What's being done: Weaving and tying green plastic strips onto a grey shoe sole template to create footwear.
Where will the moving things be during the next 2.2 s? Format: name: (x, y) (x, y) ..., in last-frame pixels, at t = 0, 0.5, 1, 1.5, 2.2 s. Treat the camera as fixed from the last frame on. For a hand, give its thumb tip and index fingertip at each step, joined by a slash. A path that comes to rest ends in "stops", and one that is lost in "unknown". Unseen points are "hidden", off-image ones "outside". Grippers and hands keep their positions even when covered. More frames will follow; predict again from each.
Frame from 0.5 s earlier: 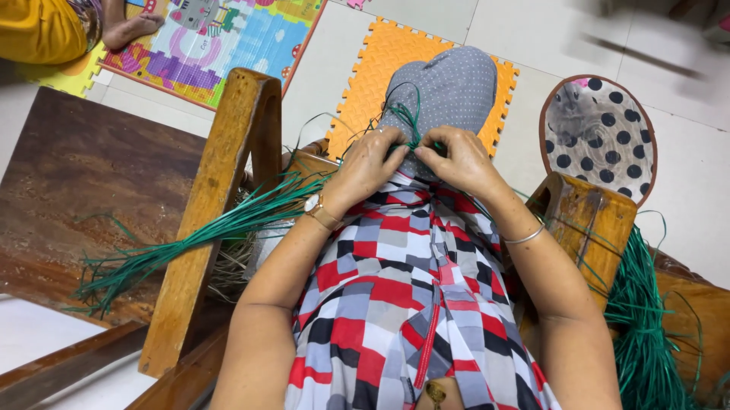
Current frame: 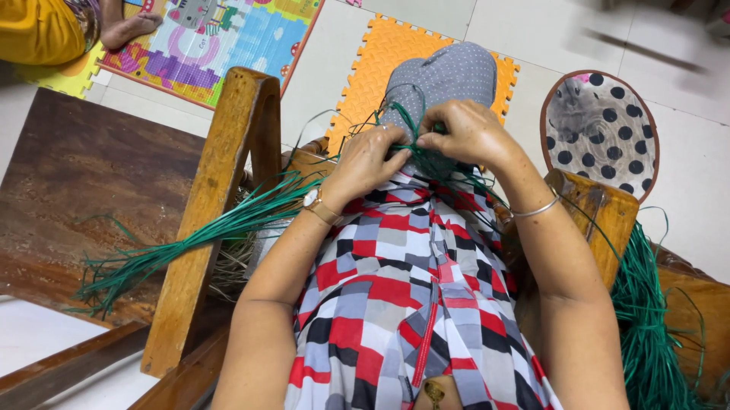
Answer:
left hand: (405, 154)/(402, 147) (397, 159)/(393, 155) (395, 155)/(393, 153) (401, 143)/(402, 150) (321, 74)/(315, 71)
right hand: (422, 139)/(428, 138) (470, 61)/(478, 43) (430, 161)/(434, 155) outside (422, 167)/(428, 165)

